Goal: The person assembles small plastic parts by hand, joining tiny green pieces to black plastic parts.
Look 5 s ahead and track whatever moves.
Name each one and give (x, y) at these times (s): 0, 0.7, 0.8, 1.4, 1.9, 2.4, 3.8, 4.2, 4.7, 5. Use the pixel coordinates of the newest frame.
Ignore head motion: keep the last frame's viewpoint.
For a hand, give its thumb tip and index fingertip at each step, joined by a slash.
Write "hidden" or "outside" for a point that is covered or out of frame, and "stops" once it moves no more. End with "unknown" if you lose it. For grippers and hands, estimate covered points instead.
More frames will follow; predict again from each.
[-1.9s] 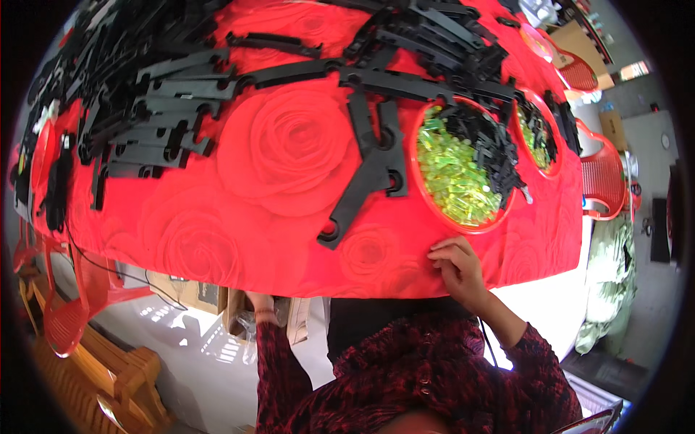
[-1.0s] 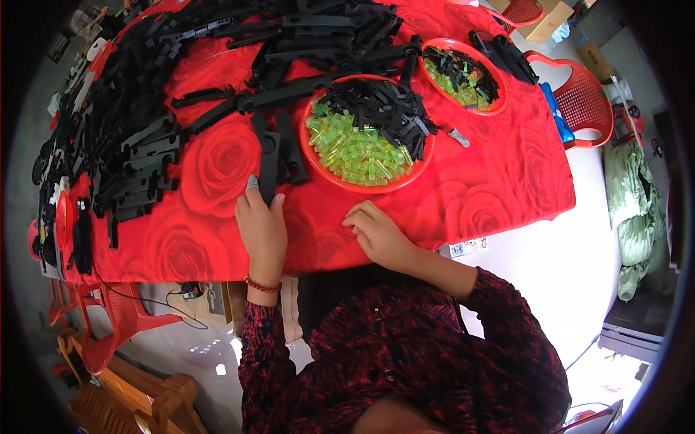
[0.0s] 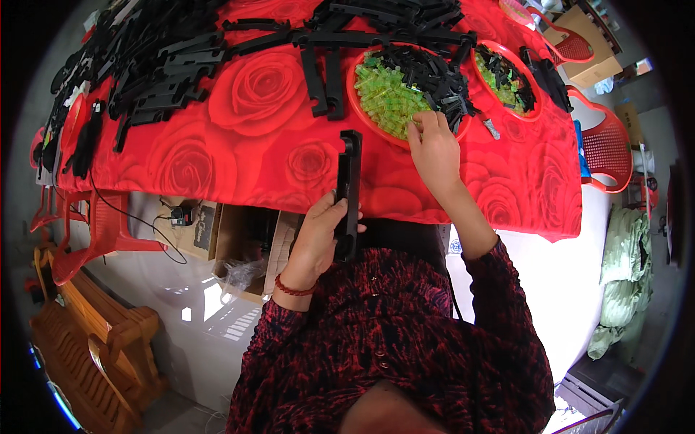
long black notched plastic bar: (349, 195) (350, 205) (351, 206) (363, 221) (366, 232) (348, 202) (354, 209) (354, 208) stops
tiny translucent green vial: hidden hidden (409, 122) (378, 192) (379, 173) (371, 173) (359, 207) (358, 208) (358, 206) (359, 202)
left hand: (336, 191)/(353, 190) (346, 210)/(356, 202) (344, 211)/(359, 203) (349, 214)/(363, 207) (321, 198)/(366, 210) (313, 185)/(340, 173) (344, 189)/(358, 189) (343, 190)/(357, 191) (343, 190)/(356, 187) (359, 208)/(355, 184)
right hand: (411, 126)/(419, 122) (408, 122)/(424, 127) (409, 130)/(422, 136) (385, 201)/(380, 190) (390, 185)/(387, 172) (382, 185)/(381, 169) (362, 194)/(363, 193) (363, 198)/(366, 197) (361, 196)/(365, 193) (362, 191)/(367, 188)

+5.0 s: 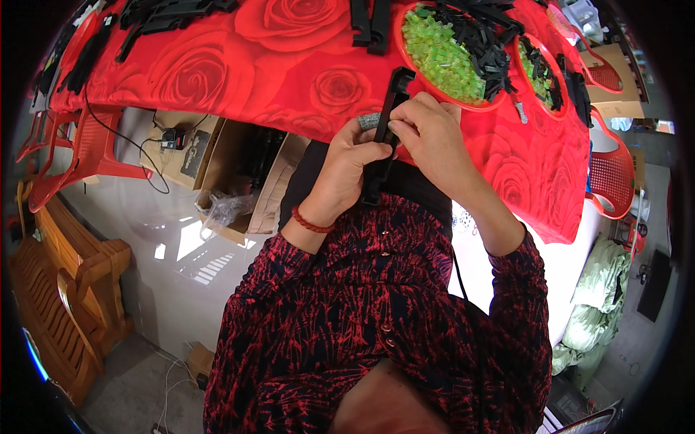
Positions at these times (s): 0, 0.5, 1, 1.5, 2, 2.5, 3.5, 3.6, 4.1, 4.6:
long black notched plastic bar: (384, 137) (385, 133) (384, 132) (394, 135) (390, 136) (395, 139) (394, 148) (394, 149) (390, 137) (391, 137)
tiny translucent green vial: (388, 138) (388, 134) (388, 130) (398, 137) (395, 137) (396, 141) (399, 151) (399, 153) hidden hidden
left hand: (385, 145)/(385, 120) (391, 141)/(390, 122) (388, 132)/(387, 128) (397, 144)/(393, 144) (394, 142)/(387, 145) (399, 160)/(398, 140) (391, 151)/(399, 137) (386, 159)/(397, 138) (395, 141)/(395, 137) (392, 144)/(392, 147)
right hand: (394, 127)/(399, 126) (397, 122)/(401, 120) (398, 129)/(390, 123) (411, 101)/(408, 93) (424, 129)/(427, 110) (406, 146)/(407, 137) (408, 144)/(407, 138) (407, 142)/(407, 137) (407, 155)/(400, 135) (432, 123)/(434, 98)

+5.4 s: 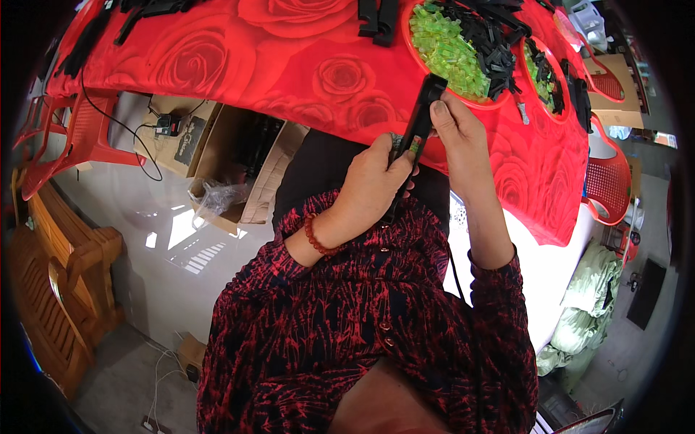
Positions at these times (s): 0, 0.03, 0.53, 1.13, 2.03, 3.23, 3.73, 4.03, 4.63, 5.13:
long black notched plastic bar: (412, 148) (411, 148) (412, 151) (412, 146) (409, 168) (419, 166) (418, 169) (416, 170) (412, 159) (404, 150)
tiny translucent green vial: (415, 145) (415, 145) (416, 147) (415, 148) (413, 164) (421, 168) (421, 168) (419, 169) (414, 158) (411, 156)
left hand: (410, 155)/(408, 157) (410, 155)/(407, 158) (413, 157)/(410, 157) (408, 156)/(399, 157) (411, 171)/(411, 145) (396, 146)/(417, 155) (403, 156)/(420, 154) (402, 154)/(418, 154) (404, 167)/(411, 153) (400, 159)/(398, 155)
right hand: (434, 104)/(423, 100) (434, 104)/(423, 101) (429, 106)/(421, 103) (433, 115)/(435, 99) (434, 121)/(421, 117) (441, 122)/(434, 101) (446, 115)/(426, 111) (441, 114)/(423, 121) (441, 120)/(428, 109) (432, 132)/(430, 116)

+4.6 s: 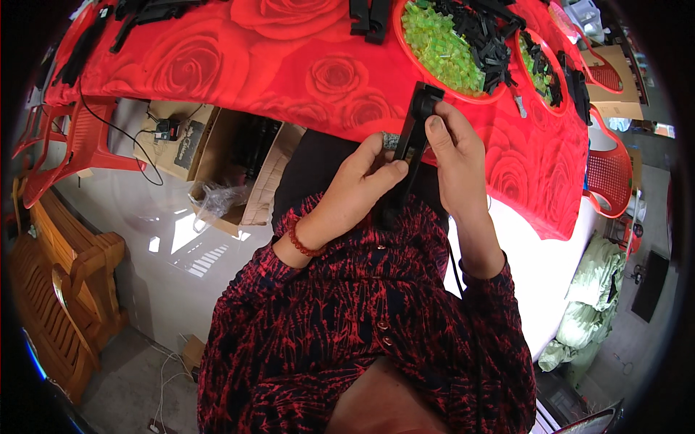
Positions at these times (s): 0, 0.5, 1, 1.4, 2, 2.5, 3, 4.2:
long black notched plastic bar: (407, 156) (399, 148) (397, 150) (402, 150) (403, 159) (403, 173) (379, 166) (387, 92)
tiny translucent green vial: (409, 155) (406, 154) (403, 153) (401, 152) (402, 160) (404, 172) hidden hidden
left hand: (399, 165)/(406, 151) (395, 157)/(393, 153) (392, 161)/(379, 161) (390, 158)/(391, 153) (387, 165)/(374, 160) (394, 181)/(388, 170) (370, 164)/(366, 151) (334, 100)/(348, 82)
right hand: (434, 117)/(422, 106) (425, 129)/(423, 113) (420, 137)/(423, 121) (434, 118)/(429, 111) (461, 134)/(449, 127) (442, 148)/(441, 134) (419, 189)/(421, 177) (423, 115)/(425, 116)

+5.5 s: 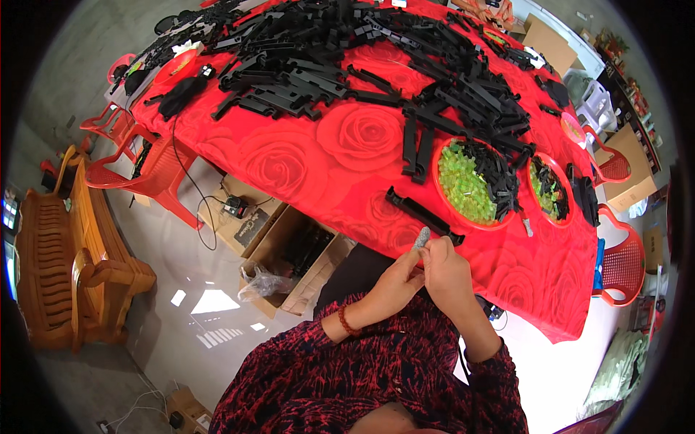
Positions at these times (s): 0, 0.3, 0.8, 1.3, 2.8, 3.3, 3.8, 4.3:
long black notched plastic bar: (425, 216) (425, 216) (425, 215) (423, 220) (431, 249) (442, 242) stops
left hand: (425, 276)/(428, 255) (408, 267)/(417, 254) (407, 253)/(410, 243) (408, 239)/(408, 235) (418, 256)/(414, 250) (432, 248)/(426, 245) (436, 248)/(430, 249) (437, 249)/(440, 251)
right hand: (424, 254)/(431, 249) (417, 262)/(426, 256) (443, 248)/(455, 226) (437, 255)/(445, 247) (454, 218)/(450, 205) (467, 207)/(461, 198) stops

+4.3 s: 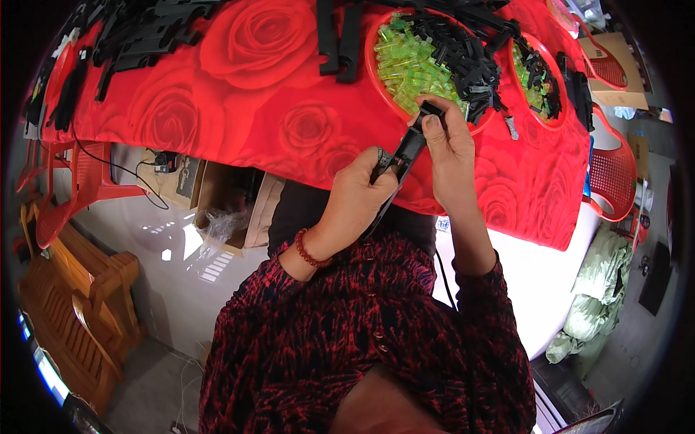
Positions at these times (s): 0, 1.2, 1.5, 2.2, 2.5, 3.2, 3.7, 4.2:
long black notched plastic bar: (393, 171) (391, 176) (405, 127) (371, 122) (372, 125) (375, 125) (351, 128) (357, 129)
tiny translucent green vial: (394, 168) (388, 175) (406, 125) (374, 120) (375, 123) (377, 126) (351, 128) (357, 130)
left hand: (387, 174)/(391, 175) (370, 165)/(379, 168) (290, 119)/(298, 105) (349, 116)/(365, 102) (351, 116)/(367, 103) (357, 120)/(371, 105) (328, 114)/(356, 117) (335, 115)/(362, 122)
right hand: (427, 116)/(418, 101) (443, 140)/(441, 125) (467, 136)/(464, 129) (383, 175)/(408, 159) (373, 183)/(401, 160) (368, 186)/(395, 157) (393, 174)/(398, 157) (468, 79)/(486, 70)

